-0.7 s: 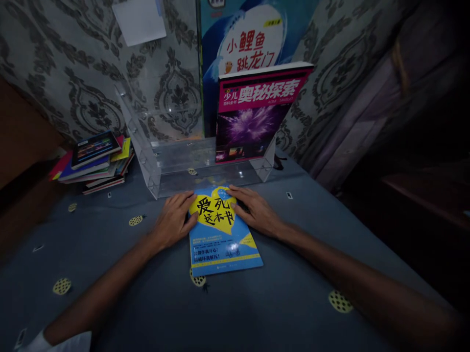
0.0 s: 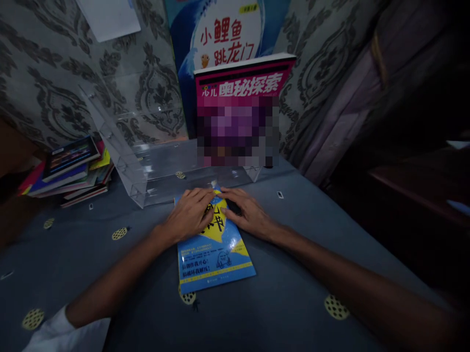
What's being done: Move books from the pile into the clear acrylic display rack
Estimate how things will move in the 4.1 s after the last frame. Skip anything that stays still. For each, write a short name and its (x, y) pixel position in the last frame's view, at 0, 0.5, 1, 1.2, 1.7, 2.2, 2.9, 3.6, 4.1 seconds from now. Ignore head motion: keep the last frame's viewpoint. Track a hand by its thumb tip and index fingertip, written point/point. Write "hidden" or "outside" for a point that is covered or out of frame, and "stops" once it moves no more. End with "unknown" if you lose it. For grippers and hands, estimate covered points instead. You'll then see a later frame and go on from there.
left hand: (212, 209)/(218, 197) (215, 206)/(223, 197) (224, 238)/(237, 223) (231, 274)/(248, 258) (233, 290)/(247, 272) (176, 213)/(184, 204) (177, 216)/(186, 206) stops
right hand: (222, 210)/(214, 197) (227, 207)/(218, 197) (228, 205)/(217, 194) (227, 206)/(214, 194) (228, 223)/(216, 206) (207, 265)/(191, 248) (192, 295)/(173, 290) (196, 254)/(185, 234) (216, 207)/(208, 194)

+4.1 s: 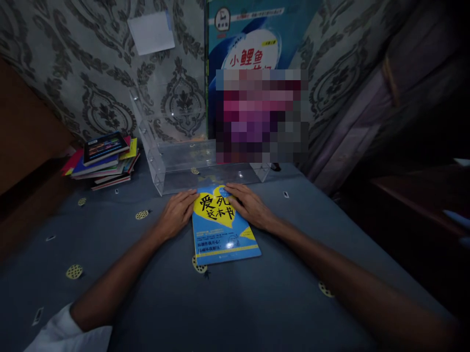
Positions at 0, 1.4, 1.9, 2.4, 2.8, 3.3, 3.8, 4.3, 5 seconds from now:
left hand: (193, 204)/(201, 196) (194, 205)/(201, 196) (193, 204)/(200, 195) (193, 204)/(201, 195) (193, 204)/(200, 196) (197, 202)/(202, 195) (228, 195)/(235, 189) (232, 203)/(239, 194) (241, 267)/(262, 252)
right hand: (228, 198)/(221, 188) (249, 262)/(237, 209) (248, 263)/(236, 209) unknown

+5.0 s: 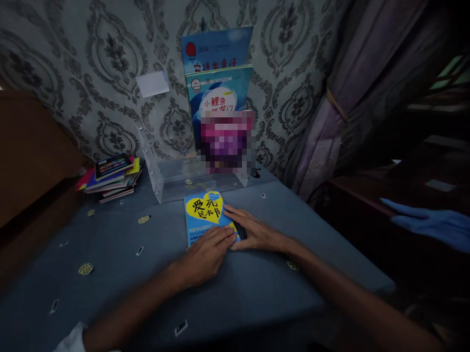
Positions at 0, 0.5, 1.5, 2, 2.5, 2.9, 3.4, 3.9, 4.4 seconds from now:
left hand: (224, 251)/(241, 238) (195, 254)/(200, 236) (196, 254)/(199, 237) (193, 236)/(195, 224) (188, 206)/(191, 200) (187, 207)/(191, 200) (187, 216)/(191, 207) (189, 230)/(193, 218) (191, 258)/(202, 242)
right hand: (230, 250)/(220, 210) (209, 241)/(201, 225) (199, 231)/(190, 220) (209, 222)/(204, 207) (214, 202)/(208, 194) (216, 203)/(209, 195) (221, 211)/(212, 202) (226, 226)/(216, 212) (234, 241)/(222, 225)

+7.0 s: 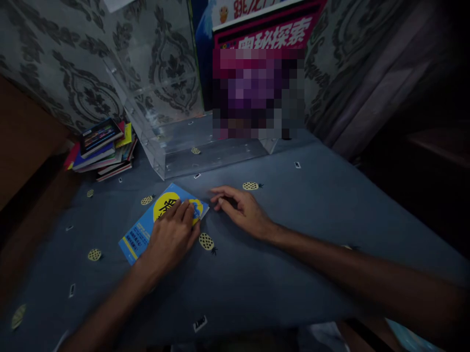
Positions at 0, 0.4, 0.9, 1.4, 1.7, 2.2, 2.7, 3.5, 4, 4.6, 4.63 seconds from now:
blue book with yellow heart: (163, 230) (164, 230) (163, 234) (167, 224) (171, 214) stops
left hand: (196, 220)/(196, 208) (194, 217)/(195, 210) (178, 219)/(177, 206) (160, 210)/(154, 201) (161, 204)/(154, 195) (164, 203)/(162, 193) (182, 256)/(186, 224) (184, 242)/(187, 223) (189, 186)/(195, 176) (186, 199)/(196, 189) (186, 201)/(196, 191)
right hand: (218, 200)/(206, 192) (218, 202)/(204, 192) (212, 219)/(194, 208) (199, 207)/(185, 199) (196, 200)/(183, 191) (197, 198)/(185, 188) (199, 195)/(185, 187) (202, 190)/(187, 186) (207, 184)/(192, 179) (203, 195)/(186, 180) (203, 195)/(185, 181)

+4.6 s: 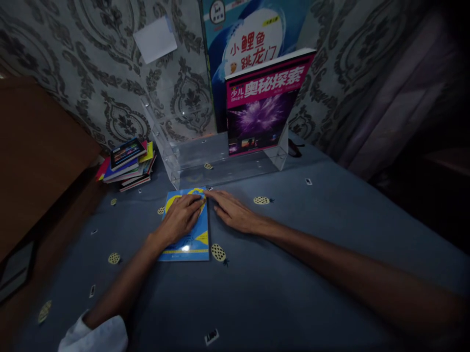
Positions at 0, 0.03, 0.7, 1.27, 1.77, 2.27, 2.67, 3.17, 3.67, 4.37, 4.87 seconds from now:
blue book with yellow heart: (186, 223) (186, 223) (186, 223) (186, 223) (182, 225) (184, 227) (195, 230) (207, 226) (216, 226) stops
left hand: (200, 210)/(209, 201) (200, 212)/(209, 203) (196, 229)/(205, 217) (182, 217)/(187, 208) (167, 207)/(166, 199) unknown
right hand: (215, 207)/(200, 193) (215, 208)/(199, 193) (213, 221)/(195, 213) (208, 247)/(196, 242) (210, 243)/(198, 236) (213, 238)/(201, 231) (213, 221)/(215, 200) (241, 210)/(245, 210) (258, 205)/(247, 200) (257, 207)/(242, 198) (255, 210)/(242, 203)

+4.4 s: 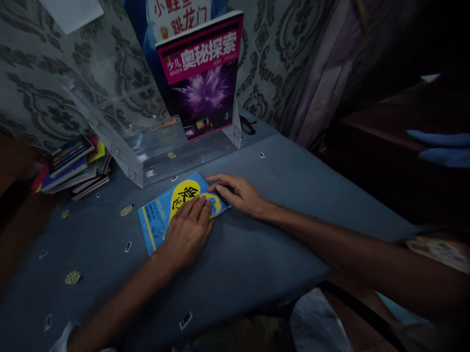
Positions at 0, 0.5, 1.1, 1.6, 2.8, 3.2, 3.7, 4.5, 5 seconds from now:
blue book with yellow heart: (181, 215) (181, 215) (181, 215) (178, 210) (176, 216) (181, 221) (194, 208) (198, 201) (199, 200)
left hand: (212, 218)/(215, 203) (213, 217)/(216, 204) (214, 217)/(213, 204) (182, 241)/(181, 216) (165, 225)/(166, 213) (166, 212)/(167, 200) (174, 208)/(176, 197) (168, 195)/(175, 188) (168, 192)/(174, 190)
right hand: (216, 187)/(203, 181) (215, 189)/(204, 185) (215, 192)/(205, 190) (210, 201)/(204, 200) (210, 203)/(206, 203) (217, 210)/(205, 202) (212, 176)/(199, 178) (210, 173)/(196, 173) (211, 176)/(199, 173)

